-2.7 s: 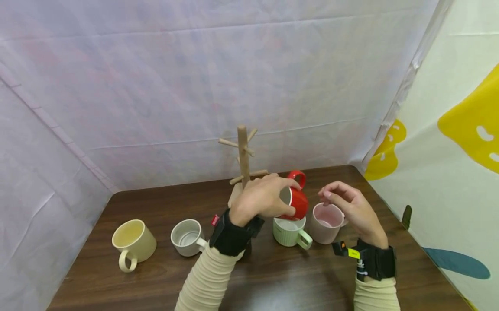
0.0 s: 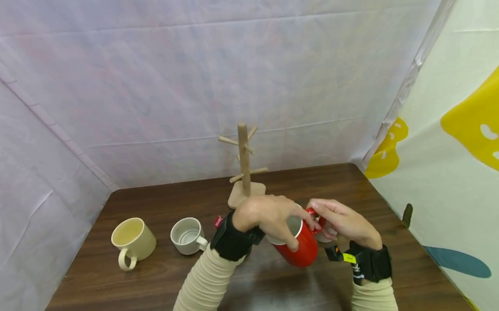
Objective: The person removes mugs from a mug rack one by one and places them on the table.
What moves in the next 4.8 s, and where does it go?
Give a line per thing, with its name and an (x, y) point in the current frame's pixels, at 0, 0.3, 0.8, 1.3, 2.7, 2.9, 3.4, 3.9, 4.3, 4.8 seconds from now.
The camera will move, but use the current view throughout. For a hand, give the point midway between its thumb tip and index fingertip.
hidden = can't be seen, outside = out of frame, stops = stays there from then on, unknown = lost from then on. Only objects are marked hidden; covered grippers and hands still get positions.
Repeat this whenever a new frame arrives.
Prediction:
red mug: (300, 244) (299, 242) (300, 240) (303, 235) (308, 214) (310, 212) (316, 202) (327, 192) (334, 188) (342, 185)
left hand: (303, 237) (301, 237) (300, 236) (306, 234) (287, 203) (280, 203) (265, 204) (256, 208) (251, 210) (243, 209)
right hand: (310, 214) (308, 214) (306, 211) (310, 208) (329, 197) (332, 196) (341, 192) (353, 188) (361, 187) (369, 186)

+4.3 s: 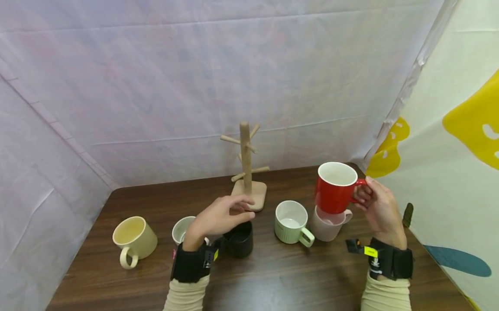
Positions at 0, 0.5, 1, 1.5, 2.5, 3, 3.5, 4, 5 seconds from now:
red mug: (336, 187) (344, 185) (351, 181) (356, 183) (358, 194) (357, 198) (357, 201) stops
left hand: (253, 209) (245, 208) (241, 209) (238, 210) stops
right hand: (364, 186) (372, 186) (379, 186) (383, 190) (380, 200) (378, 204) (377, 208) (378, 212) unknown

